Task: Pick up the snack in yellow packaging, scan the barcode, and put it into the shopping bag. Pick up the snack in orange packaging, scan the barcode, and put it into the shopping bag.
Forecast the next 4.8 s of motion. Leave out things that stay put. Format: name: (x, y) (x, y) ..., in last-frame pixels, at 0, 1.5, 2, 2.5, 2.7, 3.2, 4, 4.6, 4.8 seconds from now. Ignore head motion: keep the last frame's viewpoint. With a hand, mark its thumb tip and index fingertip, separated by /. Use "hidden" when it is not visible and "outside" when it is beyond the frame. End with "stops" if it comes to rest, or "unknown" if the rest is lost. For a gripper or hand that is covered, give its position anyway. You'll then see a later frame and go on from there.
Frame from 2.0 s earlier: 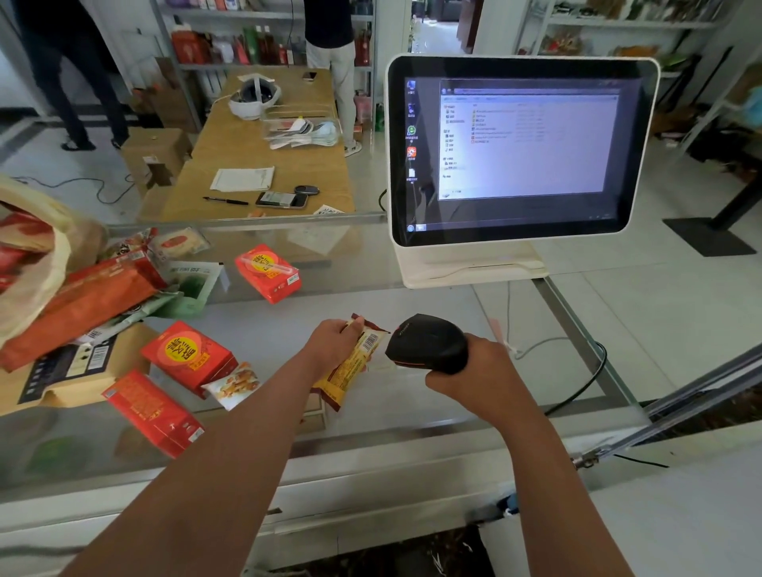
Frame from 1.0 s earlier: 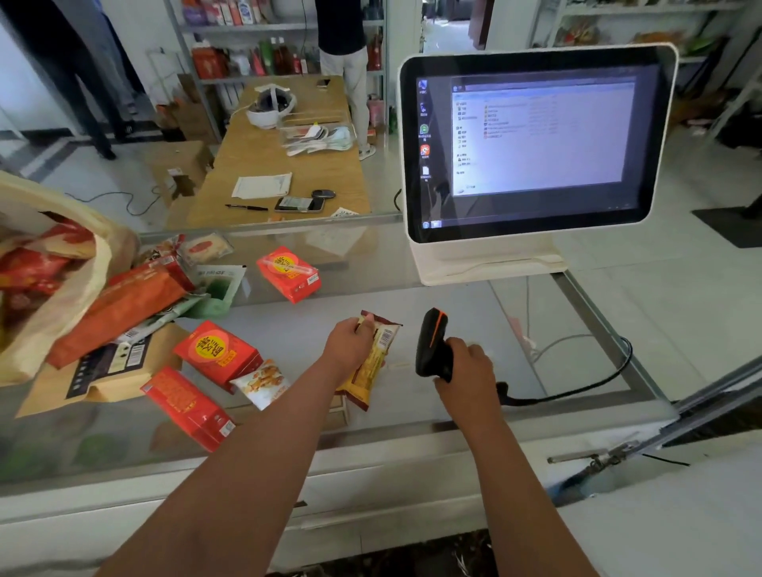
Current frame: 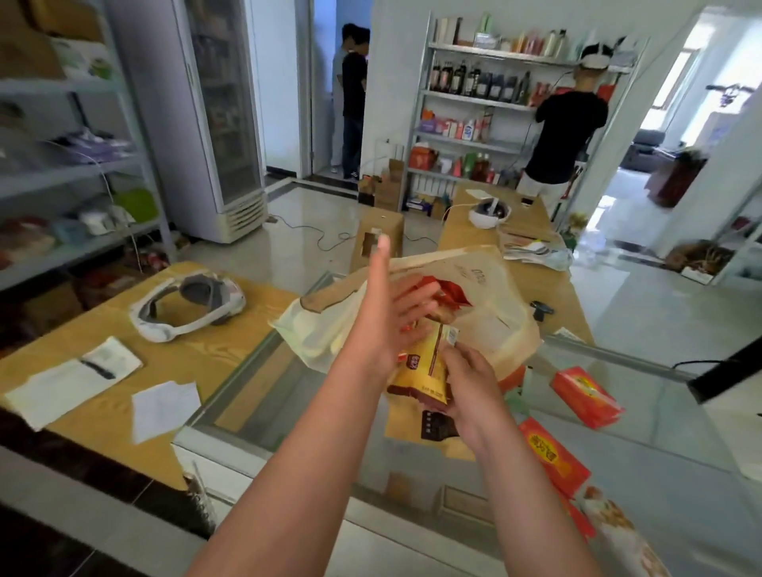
yellow snack bar: (425, 364) (370, 338) stops
pale yellow plastic shopping bag: (417, 307) (449, 301) (446, 301) (443, 309) (449, 314) (396, 319) (413, 316) (386, 318) (378, 325)
orange snack pack: (512, 379) (512, 379) (512, 379) (512, 379) (512, 379) (512, 379) (470, 384) (536, 363) (572, 384)
left hand: (382, 240)/(428, 274) (387, 223)/(418, 219) (383, 218)/(411, 217) (383, 218)/(413, 220) (397, 223)/(426, 230) (444, 274)/(466, 272) (429, 268)/(467, 261) (469, 270)/(497, 270) (531, 317)/(543, 314)
right hand: (440, 340)/(436, 342) (404, 269)/(393, 275) (396, 265)/(391, 271) (390, 275)/(388, 275) (418, 288)/(411, 298) (448, 420)/(463, 400) (502, 354)/(508, 378) (575, 354)/(594, 358) (622, 369)/(627, 369)

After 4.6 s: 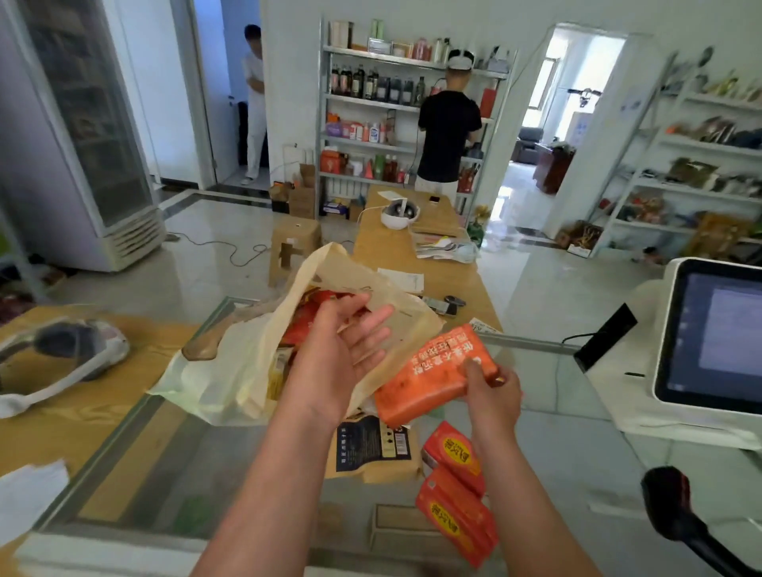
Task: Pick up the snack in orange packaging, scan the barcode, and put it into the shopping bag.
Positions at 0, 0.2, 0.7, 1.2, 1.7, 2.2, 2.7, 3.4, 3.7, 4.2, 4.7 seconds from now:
black barcode scanner: (676, 512) (676, 512) (676, 512) (676, 512) (676, 512) (676, 512) (675, 509) (706, 505) (726, 501) (726, 505) (742, 511)
orange snack pack: (435, 375) (472, 392) (742, 378) outside (712, 406) outside (708, 487) (702, 496) (728, 484) (714, 490) (718, 493)
left hand: (347, 298)/(378, 293) (417, 336)/(428, 330) (605, 413)/(592, 364) (626, 403)/(600, 388) (605, 402)/(599, 398) (645, 417)/(611, 386) (620, 438)/(584, 459) (617, 449)/(582, 455) (634, 438)/(596, 428) (624, 443)/(585, 434) (624, 444)/(586, 431)
right hand: (468, 359)/(487, 358) (508, 368)/(512, 367) (632, 370)/(605, 360) (642, 404)/(623, 379) (629, 425)/(619, 414) (671, 412)/(684, 394) (692, 497)/(697, 472) (717, 530)/(724, 520) (733, 527)/(742, 512) (735, 533)/(735, 513) (747, 538)/(758, 521)

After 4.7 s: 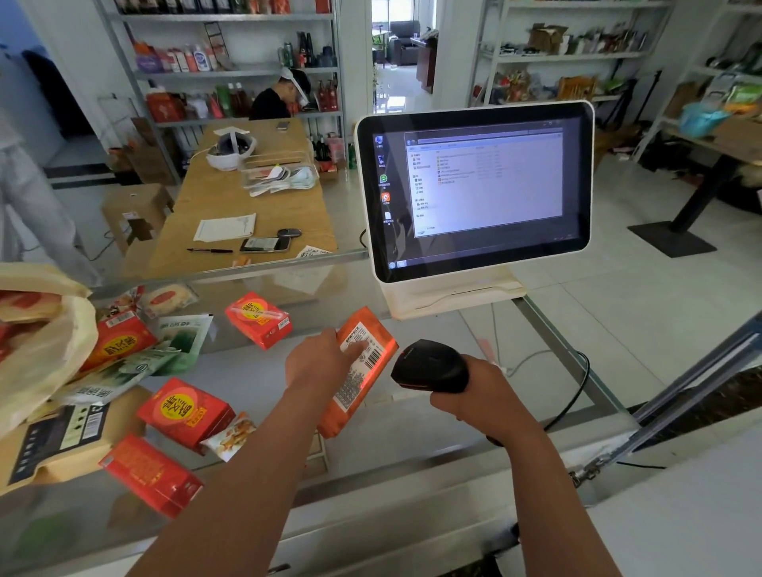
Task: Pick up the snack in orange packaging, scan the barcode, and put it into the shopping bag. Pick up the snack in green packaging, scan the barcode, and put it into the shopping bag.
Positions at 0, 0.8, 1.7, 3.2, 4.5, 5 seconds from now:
black barcode scanner: (432, 369) (437, 368) (420, 378) hidden hidden hidden
pale yellow plastic shopping bag: (42, 339) (42, 339) (42, 339) outside outside outside
orange snack pack: (356, 370) (359, 371) (361, 371) outside hidden outside
left hand: (361, 337)/(336, 336) (363, 338)/(335, 339) (364, 337)/(336, 339) outside outside outside
right hand: (430, 394)/(434, 376) (436, 393)/(440, 379) (417, 407)/(417, 387) outside unknown

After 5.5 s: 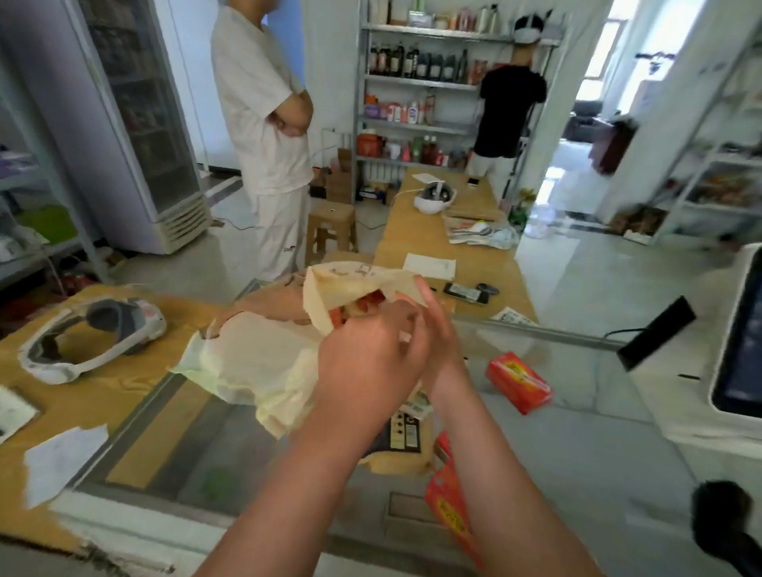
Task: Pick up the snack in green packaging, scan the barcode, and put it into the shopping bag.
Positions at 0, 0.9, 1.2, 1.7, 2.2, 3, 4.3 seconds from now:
pale yellow plastic shopping bag: (304, 345) (288, 356) (282, 354) (302, 351) (302, 358) (319, 336) (319, 336)
green and white snack packet: (431, 389) (431, 389) (431, 389) (425, 397) (449, 388) (560, 359) (615, 459)
left hand: (424, 314)/(419, 317) (416, 390)/(416, 389) (418, 378)/(425, 365) (412, 428)/(408, 394) (424, 391)/(429, 383) (551, 301)/(556, 289) (626, 460)/(622, 448)
right hand: (412, 303)/(408, 285) (506, 374)/(497, 371) (493, 386)/(483, 376) (445, 395)/(430, 381) (457, 396)/(452, 372) (597, 397)/(599, 403) (718, 561)/(738, 518)

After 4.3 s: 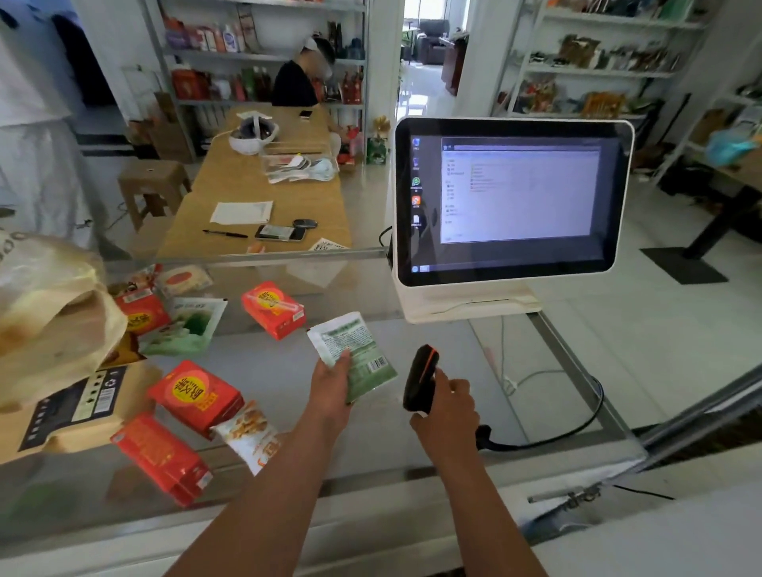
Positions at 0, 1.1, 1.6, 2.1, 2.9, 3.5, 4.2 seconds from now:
black barcode scanner: (423, 383) (427, 381) (431, 381) (433, 380) (403, 386) stops
pale yellow plastic shopping bag: (54, 319) (54, 319) (54, 319) (54, 319) (54, 319) (54, 319) (2, 302)
green and white snack packet: (352, 355) (346, 356) (347, 358) (346, 358) (341, 366) (127, 366) outside
left hand: (350, 353)/(351, 344) (358, 361)/(343, 352) (357, 364)/(343, 354) (357, 363)/(341, 353) (345, 367)/(340, 358) (75, 383)/(101, 358) outside
right hand: (415, 413)/(435, 372) (424, 403)/(434, 409) (428, 402)/(437, 406) (428, 400)/(435, 402) (394, 411)/(417, 368) (127, 362)/(150, 337) outside

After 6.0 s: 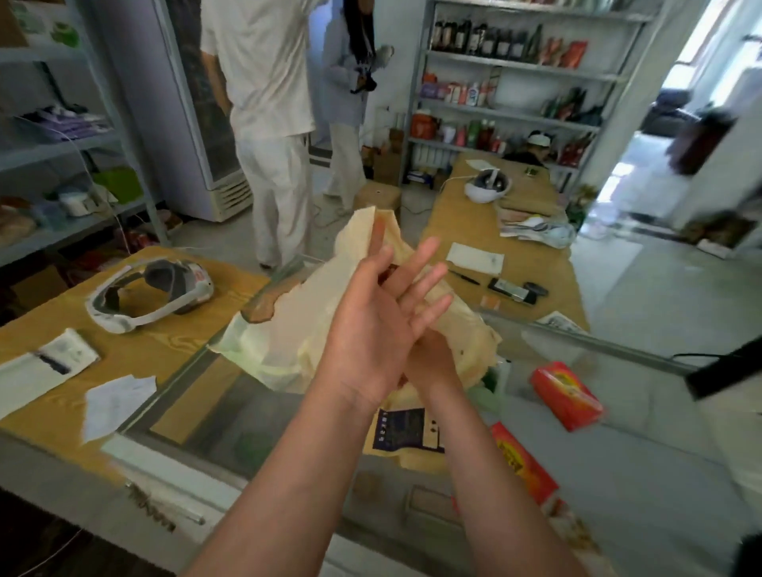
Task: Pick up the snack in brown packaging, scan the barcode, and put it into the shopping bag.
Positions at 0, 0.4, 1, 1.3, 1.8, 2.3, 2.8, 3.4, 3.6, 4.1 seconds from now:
black barcode scanner: (749, 559) (749, 559) (749, 559) (749, 559) (749, 559) outside outside outside outside outside
pale yellow plastic shopping bag: (345, 315) (328, 318) (379, 315) (385, 321) (446, 351) stops
brown paper pouch with dark label: (405, 434) (405, 434) (442, 435) (554, 415) (644, 381) (674, 463) (643, 452) (666, 465) (656, 461) (656, 462)
left hand: (390, 248)/(399, 217) (490, 326)/(511, 318) (497, 360)/(517, 352) (581, 363)/(612, 371) (667, 399)/(649, 396) (703, 482)/(671, 472) (686, 479)/(661, 465) (721, 502)/(672, 476) (693, 493)/(663, 473) (689, 491)/(665, 473)

